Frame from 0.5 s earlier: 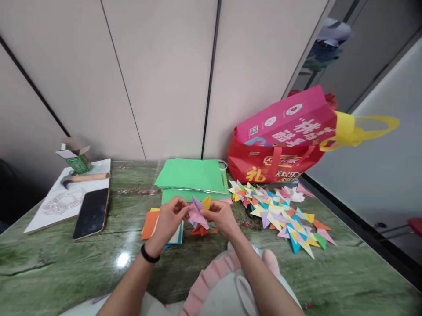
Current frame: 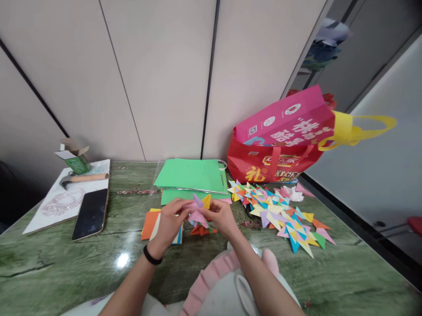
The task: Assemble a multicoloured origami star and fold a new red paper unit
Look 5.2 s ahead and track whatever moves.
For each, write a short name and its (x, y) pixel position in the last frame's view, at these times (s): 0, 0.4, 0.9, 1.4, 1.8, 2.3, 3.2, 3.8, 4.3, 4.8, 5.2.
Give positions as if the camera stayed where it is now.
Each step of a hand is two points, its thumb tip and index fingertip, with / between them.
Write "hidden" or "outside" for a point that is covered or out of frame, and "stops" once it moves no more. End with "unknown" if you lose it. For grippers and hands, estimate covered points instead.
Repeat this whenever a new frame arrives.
partly assembled pink, purple and yellow origami star: (200, 210) (199, 211) (198, 210) (198, 214) (199, 213) (198, 213) (195, 216) (208, 201) (209, 201) (206, 203) (204, 206)
green folded paper unit: hidden (206, 225) (206, 225) (206, 225) (206, 225) (206, 225) (206, 225) (206, 225) (205, 222) (200, 220) (194, 223)
left hand: (193, 208)/(195, 205) (193, 207)/(195, 209) (193, 207)/(194, 212) (194, 207)/(191, 213) (193, 205)/(192, 203) (195, 207)/(193, 212) (196, 215)/(193, 219) (195, 208)/(194, 212) (199, 221)/(200, 220) (201, 216)/(198, 217) (196, 209)/(191, 214)
right hand: (199, 211)/(202, 210) (198, 210)/(202, 213) (197, 213)/(199, 204) (195, 215)/(197, 212) (197, 212)/(199, 209) (195, 214)/(197, 210) (194, 221)/(196, 216) (210, 201)/(211, 198) (210, 201)/(211, 198) (208, 201)/(209, 202) (206, 205)/(206, 203)

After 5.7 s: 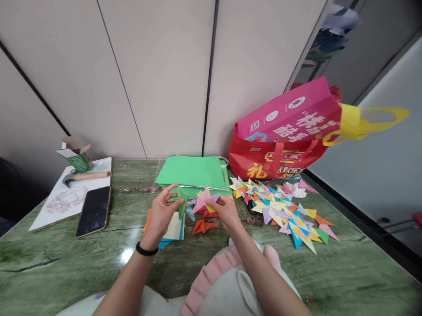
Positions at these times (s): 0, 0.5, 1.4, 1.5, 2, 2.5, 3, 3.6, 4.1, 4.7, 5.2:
green folded paper unit: (183, 204) (190, 208) (192, 210) (193, 210) (194, 211) (193, 213) (193, 214) (194, 217) (193, 221) (196, 218) (196, 219)
left hand: (185, 200)/(178, 184) (195, 207)/(186, 211) (195, 207)/(187, 208) (196, 207)/(188, 207) (195, 205)/(189, 210) (195, 204)/(192, 196) (197, 206)/(195, 201) (197, 206)/(191, 204) (196, 209)/(190, 209) (195, 209)/(195, 206) (196, 209)/(194, 208)
right hand: (207, 200)/(209, 201) (205, 201)/(207, 201) (200, 204)/(203, 206) (200, 204)/(203, 206) (200, 205)/(205, 208) (199, 207)/(204, 208) (200, 206)/(204, 208) (198, 209)/(202, 209) (197, 212)/(198, 209) (199, 211)/(201, 208) (201, 209)/(203, 207)

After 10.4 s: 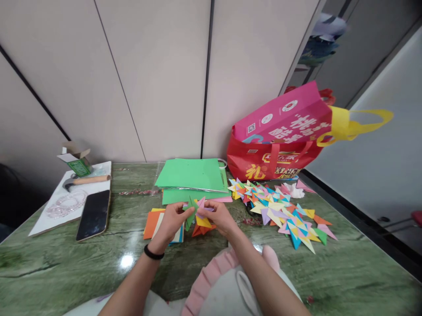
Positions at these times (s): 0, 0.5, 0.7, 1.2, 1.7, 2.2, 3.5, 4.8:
partly assembled pink, purple and yellow origami star: (202, 212) (203, 212) (203, 212) (216, 206) (211, 202) (208, 211) (209, 204) (207, 207)
green folded paper unit: (191, 213) (191, 213) (192, 213) (208, 202) (204, 198) (202, 212) (201, 201) (199, 201)
left hand: (196, 208)/(192, 213) (197, 209)/(192, 215) (198, 208)/(195, 213) (197, 217)/(196, 215) (196, 212)/(195, 214) (191, 198)/(198, 207) (189, 204)/(184, 195) (195, 208)/(188, 204)
right hand: (198, 212)/(199, 209) (197, 214)/(200, 211) (198, 212)/(200, 210) (211, 202)/(218, 205) (209, 198)/(211, 198) (206, 209)/(206, 209) (208, 201)/(209, 200) (204, 204)/(210, 209)

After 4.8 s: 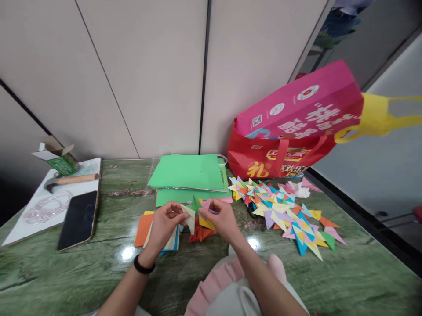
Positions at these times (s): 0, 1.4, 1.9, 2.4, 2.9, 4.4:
right hand: (201, 210)/(207, 215) (197, 215)/(204, 217) stops

